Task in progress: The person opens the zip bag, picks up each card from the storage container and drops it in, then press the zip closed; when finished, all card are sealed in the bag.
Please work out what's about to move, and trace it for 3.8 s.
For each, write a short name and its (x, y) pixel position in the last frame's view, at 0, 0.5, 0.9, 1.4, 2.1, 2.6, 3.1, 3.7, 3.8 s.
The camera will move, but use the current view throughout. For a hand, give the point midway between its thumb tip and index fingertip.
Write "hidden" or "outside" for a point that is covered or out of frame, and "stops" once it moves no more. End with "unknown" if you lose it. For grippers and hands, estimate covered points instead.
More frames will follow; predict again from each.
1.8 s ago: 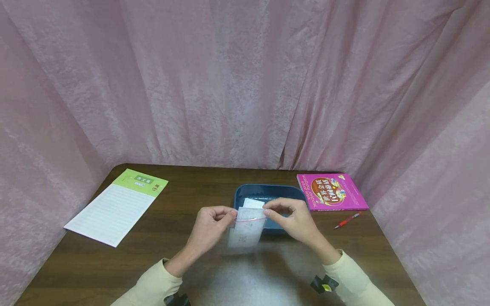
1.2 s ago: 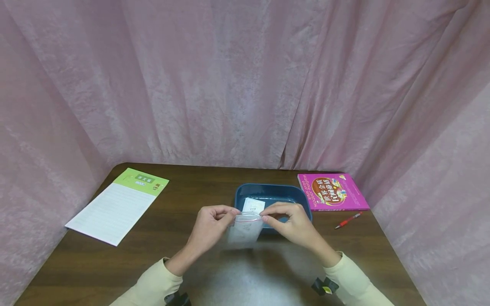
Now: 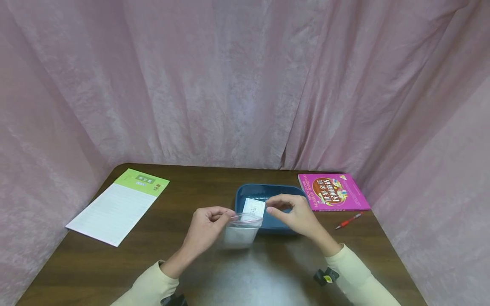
right hand: (264, 206) (264, 199) (260, 200) (259, 203) (258, 206) (258, 207) (258, 206) (260, 198) (261, 197)

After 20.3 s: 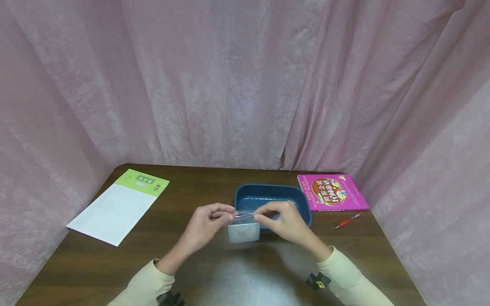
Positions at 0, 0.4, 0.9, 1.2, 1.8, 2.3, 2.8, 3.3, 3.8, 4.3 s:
clear zip bag with red seal: (243, 227) (245, 229) (243, 231) (245, 231) (245, 232) (243, 234) (246, 233) (243, 233) (234, 228) (216, 221)
white card with handwriting: (243, 232) (245, 233) (243, 235) (245, 237) (245, 237) (243, 240) (246, 238) (243, 238) (234, 234) (216, 227)
left hand: (233, 214) (234, 218) (231, 220) (232, 221) (237, 221) (239, 224) (244, 223) (241, 223) (223, 217) (204, 207)
right hand: (251, 216) (253, 216) (254, 222) (253, 222) (250, 223) (249, 224) (250, 224) (246, 223) (241, 217) (222, 208)

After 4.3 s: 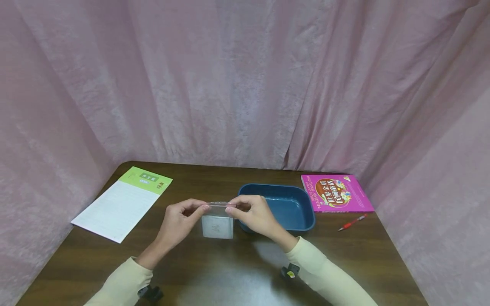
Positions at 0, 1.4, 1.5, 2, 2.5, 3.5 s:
clear zip bag with red seal: (217, 221) (190, 217) stops
white card with handwriting: (217, 227) (190, 223) stops
left hand: (206, 207) (184, 194) (184, 195) (186, 197) (187, 199) (187, 190)
right hand: (224, 209) (201, 196) (202, 196) (203, 199) (204, 203) (203, 192)

